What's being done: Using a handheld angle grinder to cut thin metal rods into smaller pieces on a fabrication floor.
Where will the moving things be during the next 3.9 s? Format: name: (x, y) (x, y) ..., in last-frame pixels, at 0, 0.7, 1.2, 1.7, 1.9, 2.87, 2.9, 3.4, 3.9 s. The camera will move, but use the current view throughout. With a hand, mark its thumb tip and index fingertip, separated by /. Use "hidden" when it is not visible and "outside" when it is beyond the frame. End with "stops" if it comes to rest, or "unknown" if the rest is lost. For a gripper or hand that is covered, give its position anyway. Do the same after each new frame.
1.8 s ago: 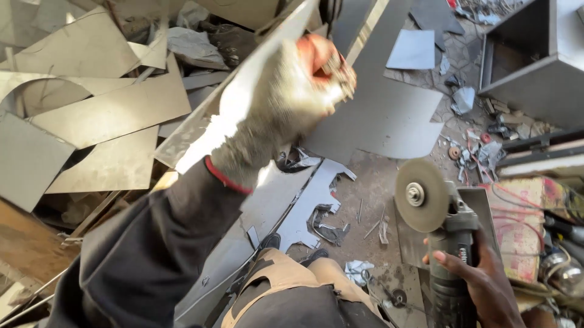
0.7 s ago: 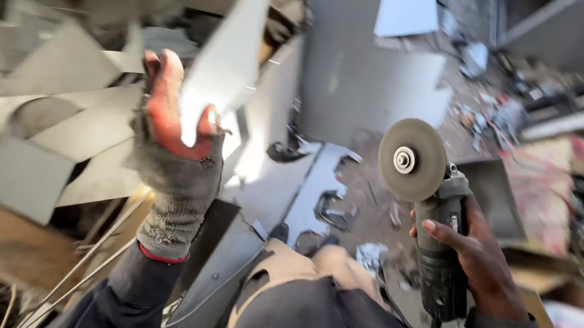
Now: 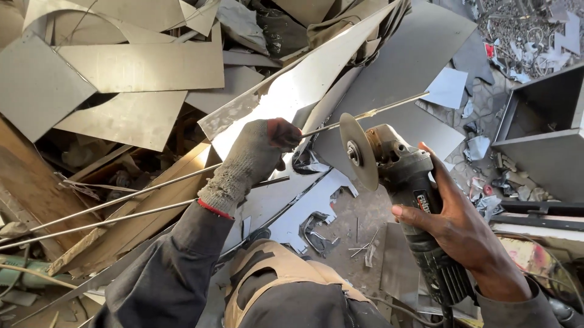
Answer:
angle grinder: (412, 202) (396, 197) (389, 198) (388, 193) (385, 190) (383, 198) stops
long thin metal rod: (214, 168) (199, 169) (174, 180) (172, 177) (171, 175) (167, 179) (167, 178) (166, 184) (128, 196)
left hand: (275, 146)/(300, 140) (275, 144)/(302, 139) (275, 147)/(299, 141) (280, 145)/(299, 141) (274, 147)/(300, 138) (278, 144)/(298, 141) (276, 145)/(299, 141) (283, 143)/(298, 143) (287, 145)/(300, 142)
right hand: (396, 205)/(418, 140) (375, 201)/(396, 140) (369, 203)/(386, 148) (367, 198)/(387, 139) (365, 197)/(385, 139) (363, 202)/(380, 149) (364, 201)/(380, 149) (361, 200)/(383, 141) (365, 202)/(384, 148)

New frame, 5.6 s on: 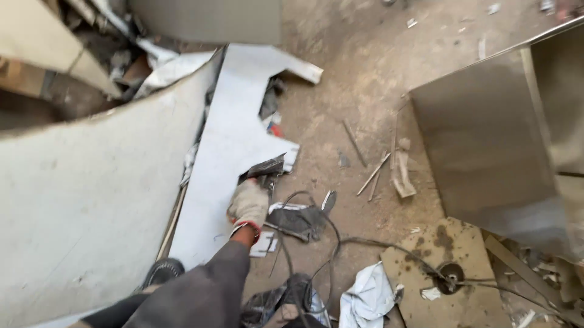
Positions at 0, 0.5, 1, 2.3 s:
crumpled white and grey plastic film: (294, 217) (321, 154) (293, 169) (293, 169)
left hand: (263, 192)/(256, 192) (492, 239)/(433, 194) unknown

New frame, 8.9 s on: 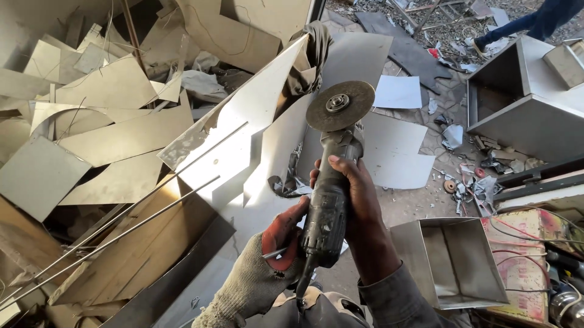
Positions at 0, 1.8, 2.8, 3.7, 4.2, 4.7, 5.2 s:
angle grinder: (332, 178) (353, 185) (338, 203) (327, 192) (317, 190) (309, 186) (295, 180)
long thin metal rod: (128, 210) (128, 210) (143, 172) (161, 167) (156, 170) (145, 166) (146, 163)
short metal rod piece: (276, 253) (182, 163) (217, 136) (230, 148) (229, 150) (225, 147) (220, 149)
left hand: (294, 238)/(308, 199) (137, 154)/(150, 139) (219, 144)/(224, 139) (238, 142)/(234, 139) (234, 141)/(236, 138) (218, 140)/(211, 138) (229, 148)/(220, 149)
right hand: (334, 161)/(329, 155) (345, 174)/(356, 158) (330, 197)/(337, 180) (311, 198)/(325, 168) (302, 198)/(315, 169) (291, 195)/(308, 159) (280, 193)/(296, 147)

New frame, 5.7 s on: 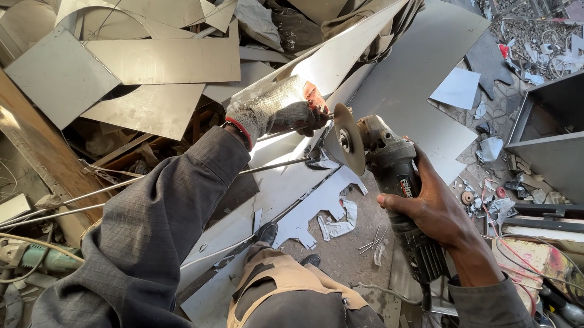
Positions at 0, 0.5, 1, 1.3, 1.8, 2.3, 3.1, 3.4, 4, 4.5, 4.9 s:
angle grinder: (394, 185) (376, 217) (342, 211) (338, 207) (336, 202) (324, 206) (322, 206) (348, 222) (447, 275) outside outside
long thin metal rod: (259, 139) (251, 143) (252, 144) (252, 145) (253, 144) (252, 145) (256, 143) (249, 142) (208, 227) (175, 205) (158, 193)
short metal rod piece: (306, 121) (310, 121) (309, 124) (308, 124) (308, 124) (308, 124) (311, 124) (308, 118) (423, 114) (432, 279) hidden
left hand: (311, 116)/(312, 112) (307, 111)/(305, 98) (313, 106)/(310, 96) (315, 108)/(312, 100) (318, 113)/(315, 105) (321, 122)/(316, 115) (323, 120)/(322, 113) (314, 115)/(313, 109) (400, 121)/(425, 123) (437, 269)/(439, 271) (425, 239)/(459, 216)
right hand: (380, 197)/(396, 144) (361, 230)/(381, 173) (327, 225)/(348, 167) (322, 222)/(345, 162) (320, 225)/(343, 162) (309, 225)/(331, 164) (306, 225)/(328, 164) (332, 237)/(352, 176) (435, 282)/(445, 235) outside outside

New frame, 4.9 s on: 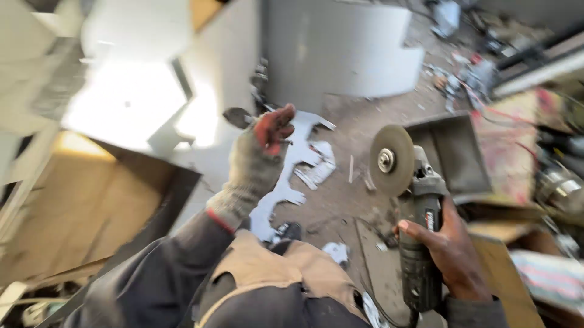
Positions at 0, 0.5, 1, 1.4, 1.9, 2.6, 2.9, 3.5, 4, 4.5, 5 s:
angle grinder: (418, 219) (161, 172) (75, 193) (99, 247) (30, 262) outside outside (0, 254) (1, 252) (2, 267) outside
long thin metal rod: (12, 189) (12, 189) outside outside outside outside outside outside outside outside outside
left hand: (269, 150)/(289, 109) (15, 159)/(0, 134) (6, 182)/(4, 175) (14, 192)/(14, 178) (22, 181)/(26, 176) (36, 180)/(41, 177) (54, 179)/(52, 173) (72, 185)/(50, 165) (59, 185)/(50, 169) (43, 175)/(46, 164) (63, 187)/(48, 166)
right hand: (401, 223)/(413, 191) (136, 188)/(154, 134) (46, 214)/(80, 138) (66, 280)/(112, 185) outside/(42, 183) outside outside/(3, 191) unknown

